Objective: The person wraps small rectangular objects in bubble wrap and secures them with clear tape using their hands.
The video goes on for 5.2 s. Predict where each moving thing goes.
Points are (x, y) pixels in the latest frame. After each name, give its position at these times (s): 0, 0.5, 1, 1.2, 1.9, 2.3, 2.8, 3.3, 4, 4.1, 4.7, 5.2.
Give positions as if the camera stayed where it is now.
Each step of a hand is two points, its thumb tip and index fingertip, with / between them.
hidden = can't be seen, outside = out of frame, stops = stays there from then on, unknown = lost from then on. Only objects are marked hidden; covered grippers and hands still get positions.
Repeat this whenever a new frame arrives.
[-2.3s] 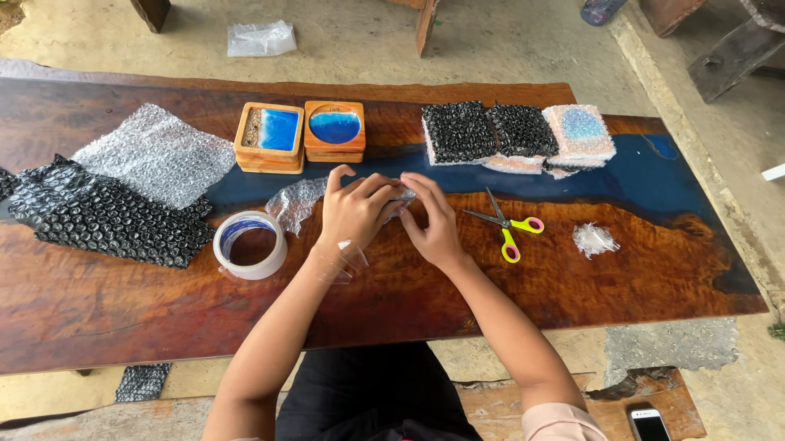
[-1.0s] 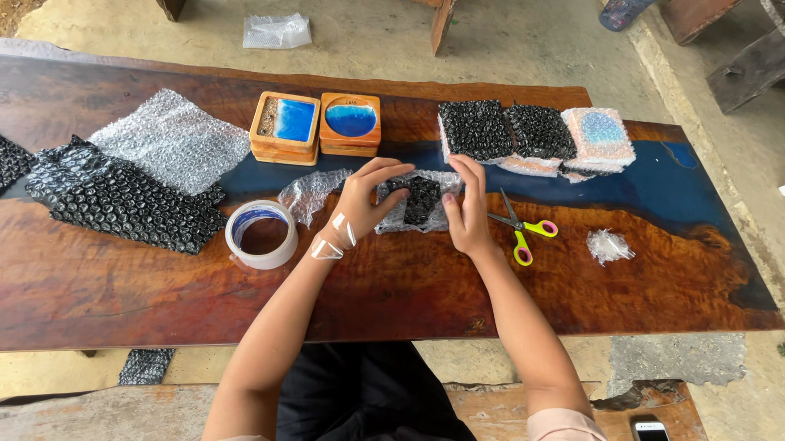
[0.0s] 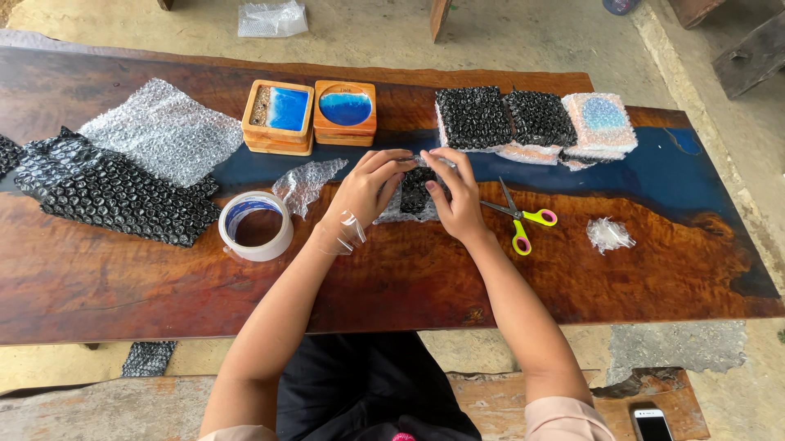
strip of clear tape: (353, 225) (354, 230) (351, 237) (357, 243) (420, 161) (418, 166) (417, 167) (417, 170) hidden hidden hidden hidden
strip of clear tape: (336, 241) (338, 243) (333, 244) (334, 241) (335, 249) (336, 249) (332, 247) (334, 247) (331, 244) (331, 245) (326, 243) (319, 243)
left hand: (402, 173)/(414, 169) (405, 175)/(411, 173) (401, 178)/(408, 174) (404, 181)/(413, 176) (402, 179)/(405, 180) (403, 180)/(401, 183) (402, 181)/(399, 185) (404, 182)/(401, 182) (400, 180)/(405, 172) (401, 180)/(408, 172) (406, 190)/(417, 172) (395, 191)/(404, 145)
right hand: (430, 176)/(419, 151) (416, 195)/(414, 194) (358, 240)/(370, 240) (364, 252)/(374, 253) (418, 162)/(429, 174) (416, 167)/(426, 183) (419, 168)/(425, 186) (415, 174)/(425, 189) (416, 182)/(426, 192) (415, 180)/(427, 192) (417, 179)/(467, 166) (410, 175)/(451, 155)

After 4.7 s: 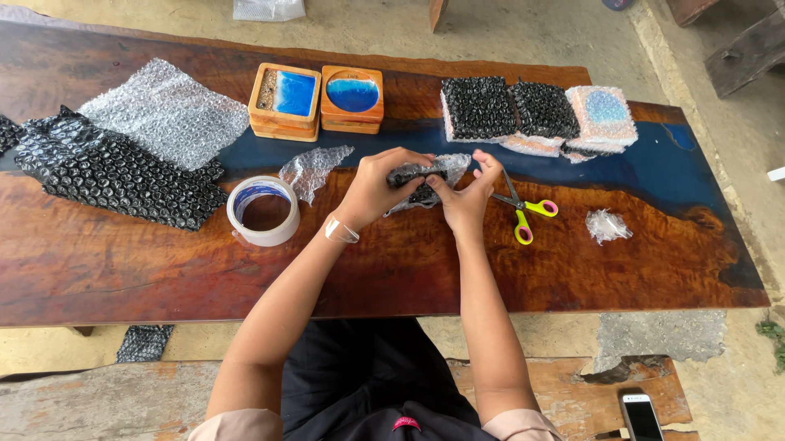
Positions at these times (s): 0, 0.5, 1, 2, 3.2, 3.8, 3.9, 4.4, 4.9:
left hand: (420, 179)/(433, 161) (410, 179)/(421, 133) (414, 170)/(416, 141) (408, 156)/(414, 143) (402, 151)/(383, 112) (422, 170)/(420, 155) (421, 172)/(417, 156) (415, 169)/(415, 158) (385, 149)/(370, 136)
right hand: (428, 168)/(478, 157) (422, 164)/(462, 145) (432, 169)/(462, 150) (441, 157)/(471, 144) (450, 158)/(468, 135) (446, 163)/(447, 153) (445, 163)/(447, 149) (353, 240)/(353, 228) (341, 225)/(350, 222)

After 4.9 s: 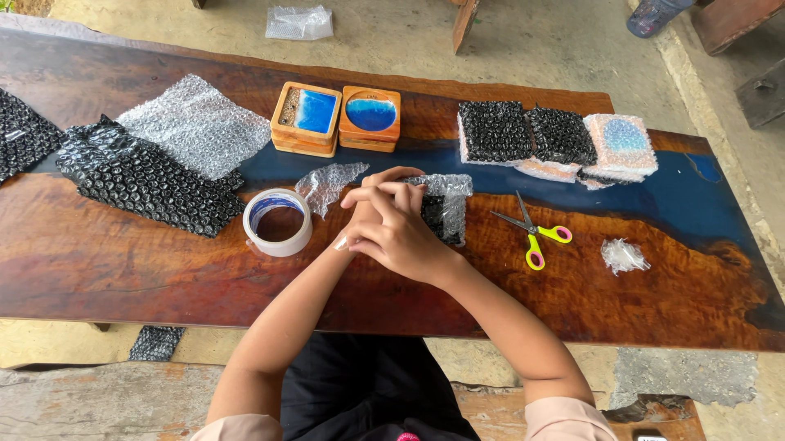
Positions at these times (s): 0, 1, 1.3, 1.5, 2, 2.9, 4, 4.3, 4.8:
bubble-wrapped square coaster: (434, 208) (425, 211) (424, 211) (423, 210) (424, 211) (422, 210) (417, 207) (418, 205) (423, 209)
strip of clear tape: (343, 243) (429, 184) hidden hidden hidden hidden hidden hidden hidden
left hand: (394, 168)/(380, 156) (421, 188)/(417, 177) (420, 187)/(416, 175) (421, 187)/(417, 176) (421, 183)/(417, 175) (414, 183)/(416, 175) (412, 193)/(407, 172) (412, 192)/(410, 170) (417, 197)/(420, 171)
right hand: (346, 241)/(355, 239) (439, 192)/(430, 185) (433, 191)/(424, 184) (430, 194)/(424, 183) (426, 196)/(424, 183) (423, 194)/(420, 199) (433, 207)/(416, 197) (420, 205)/(420, 203) (429, 193)/(465, 160)

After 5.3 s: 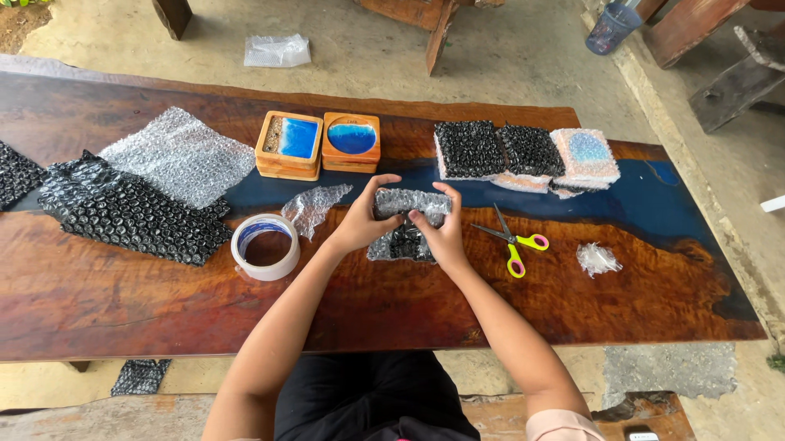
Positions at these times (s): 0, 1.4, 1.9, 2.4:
bubble-wrapped square coaster: (407, 224) (411, 208) (415, 206) (417, 192)
left hand: (399, 215)/(399, 176) (395, 186)/(393, 164) (374, 177)/(387, 169) (422, 211)/(430, 212)
right hand: (410, 210)/(434, 186) (447, 199)/(446, 189) (451, 199)/(450, 189) (488, 189)/(435, 184)

